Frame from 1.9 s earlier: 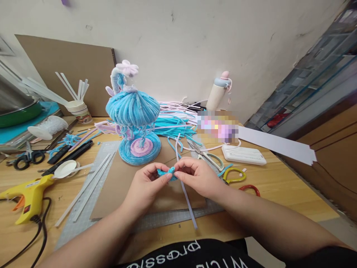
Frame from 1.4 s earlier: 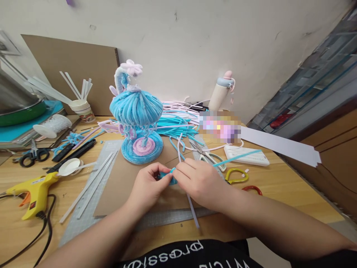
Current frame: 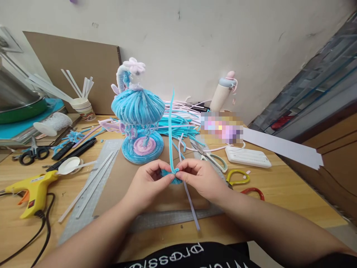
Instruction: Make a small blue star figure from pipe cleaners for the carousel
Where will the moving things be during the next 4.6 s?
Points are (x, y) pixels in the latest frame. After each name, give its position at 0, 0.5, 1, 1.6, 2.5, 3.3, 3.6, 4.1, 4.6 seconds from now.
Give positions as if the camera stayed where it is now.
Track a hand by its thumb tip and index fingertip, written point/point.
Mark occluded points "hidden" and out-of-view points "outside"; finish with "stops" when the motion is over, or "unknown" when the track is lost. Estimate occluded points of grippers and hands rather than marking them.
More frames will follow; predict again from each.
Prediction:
left hand: (176, 175)/(173, 173) (177, 176)/(173, 175) (173, 184)/(174, 175) (172, 185)/(175, 180) (174, 178)/(179, 175) (175, 177)/(177, 176) (175, 173)/(172, 171) (173, 168)/(170, 169) (167, 163)/(166, 164)
right hand: (174, 175)/(176, 173) (174, 177)/(176, 175) (176, 184)/(176, 184) (173, 184)/(179, 185) (177, 176)/(179, 178) (178, 173)/(180, 171) (177, 173)/(174, 175) (181, 173)/(179, 176) (178, 173)/(175, 172)

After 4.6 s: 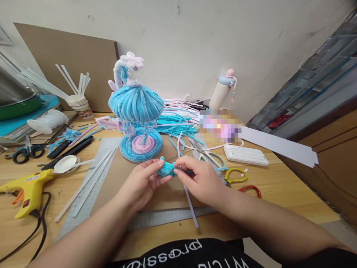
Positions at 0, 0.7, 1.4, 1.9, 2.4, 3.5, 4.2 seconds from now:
small blue pipe cleaner star: (166, 169) (169, 171) (168, 179) (166, 170) (167, 169) (164, 168) (164, 171)
left hand: (166, 161)/(165, 163) (169, 162)/(170, 168) (178, 181)/(174, 184) (165, 161)/(165, 161) (164, 162)/(167, 161) (173, 172)/(165, 168) (173, 171)/(168, 173)
right hand: (177, 171)/(174, 170) (175, 172)/(177, 176) (182, 182)/(181, 186) (176, 175)/(174, 179) (173, 176)/(176, 178) (176, 168)/(181, 181) (178, 173)/(174, 178)

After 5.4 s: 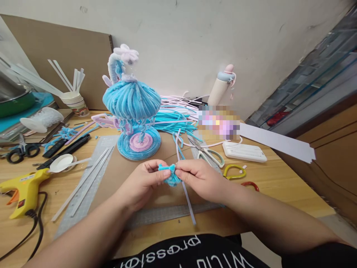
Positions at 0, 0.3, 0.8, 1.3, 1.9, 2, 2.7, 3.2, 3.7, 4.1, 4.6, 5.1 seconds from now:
small blue pipe cleaner star: (170, 175) (165, 171) (165, 167) (167, 166) (172, 193) (169, 186) (166, 169) (168, 170) (168, 173) (168, 171) (166, 171) (167, 185)
left hand: (172, 172)/(167, 171) (174, 172)/(169, 171) (169, 165)/(166, 163) (165, 160)/(164, 160) (179, 192)/(178, 193) (177, 184)/(174, 185) (162, 159)/(165, 158) (165, 163)/(166, 159) (170, 170)/(166, 169) (174, 172)/(170, 170) (173, 170)/(167, 169) (175, 185)/(172, 186)
right hand: (175, 173)/(182, 183) (174, 175)/(177, 180) (178, 168)/(177, 170) (175, 166)/(174, 166) (179, 191)/(183, 193) (178, 187)/(179, 188) (180, 171)/(172, 169) (176, 176)/(173, 172) (175, 175)/(176, 177) (174, 171)/(177, 171) (177, 173)/(178, 172) (181, 180)/(182, 183)

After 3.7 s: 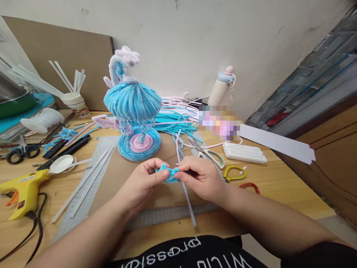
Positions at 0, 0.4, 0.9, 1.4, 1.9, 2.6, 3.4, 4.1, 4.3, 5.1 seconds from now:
small blue pipe cleaner star: (169, 173) (169, 172) (167, 172) (167, 186) (174, 190) (166, 171) (166, 167) (166, 166) (167, 171) (167, 186)
left hand: (170, 171)/(167, 170) (175, 173)/(171, 171) (173, 171)/(168, 170) (176, 186)/(173, 186) (181, 196)/(179, 192) (170, 165)/(167, 166) (167, 161)/(166, 163) (164, 160)/(163, 160) (166, 162)/(167, 164) (176, 178)/(172, 179)
right hand: (176, 176)/(176, 178) (174, 172)/(177, 172) (178, 174)/(178, 173) (182, 181)/(182, 184) (179, 189)/(185, 192) (174, 175)/(174, 175) (181, 163)/(180, 167) (176, 166)/(178, 169) (176, 172)/(177, 176) (176, 189)/(179, 188)

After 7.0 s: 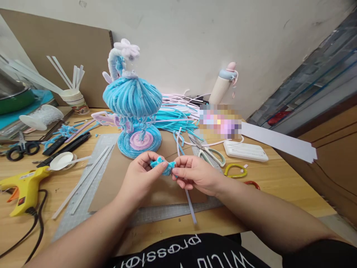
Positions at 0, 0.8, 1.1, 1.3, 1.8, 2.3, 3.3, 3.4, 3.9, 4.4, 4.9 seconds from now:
small blue pipe cleaner star: (165, 166) (165, 165) (166, 169) (167, 169) (166, 165) (173, 162) (174, 166) (175, 165) (174, 172) (171, 161) (173, 170)
left hand: (168, 162)/(162, 162) (165, 158)/(161, 159) (174, 168)/(171, 168) (171, 163)/(171, 167) (169, 163)/(168, 164) (170, 165)/(168, 163) (171, 167)/(167, 171) (170, 166)/(166, 171) (170, 169)/(163, 173) (165, 162)/(164, 162) (171, 163)/(171, 163)
right hand: (171, 171)/(174, 171) (171, 168)/(175, 169) (171, 173)/(175, 172) (172, 169)/(175, 169) (171, 170)/(171, 165) (173, 166)/(172, 163) (179, 163)/(177, 163) (178, 166)/(177, 163) (172, 179)/(176, 176) (198, 137)/(186, 146) (204, 160)/(208, 153)

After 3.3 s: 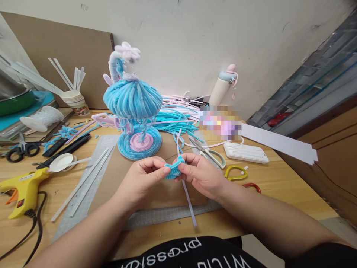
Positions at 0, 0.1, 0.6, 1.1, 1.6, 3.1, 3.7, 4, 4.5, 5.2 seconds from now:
small blue pipe cleaner star: (175, 168) (175, 168) (174, 174) (172, 163) (174, 172) (171, 186) (174, 189) (177, 195) (180, 198) (176, 190)
white-handled scissors: (209, 153) (209, 153) (209, 153) (209, 153) (204, 154) (197, 171) (195, 170) (190, 173) (190, 176) (193, 175)
left hand: (171, 169)/(167, 173) (171, 169)/(167, 174) (171, 171)/(163, 175) (165, 164)/(164, 164) (172, 166)/(171, 165) (167, 170)/(169, 170) (172, 174)/(173, 172) (178, 177)/(182, 178) (179, 181)/(181, 179) (177, 174)/(180, 176)
right hand: (179, 165)/(177, 165) (178, 168)/(177, 165) (172, 181)/(176, 178) (198, 139)/(187, 148) (205, 162)/(209, 155) (203, 176)/(201, 161) (197, 176)/(197, 162) (191, 178)/(191, 167) (192, 181)/(190, 169) (189, 177)/(194, 173)

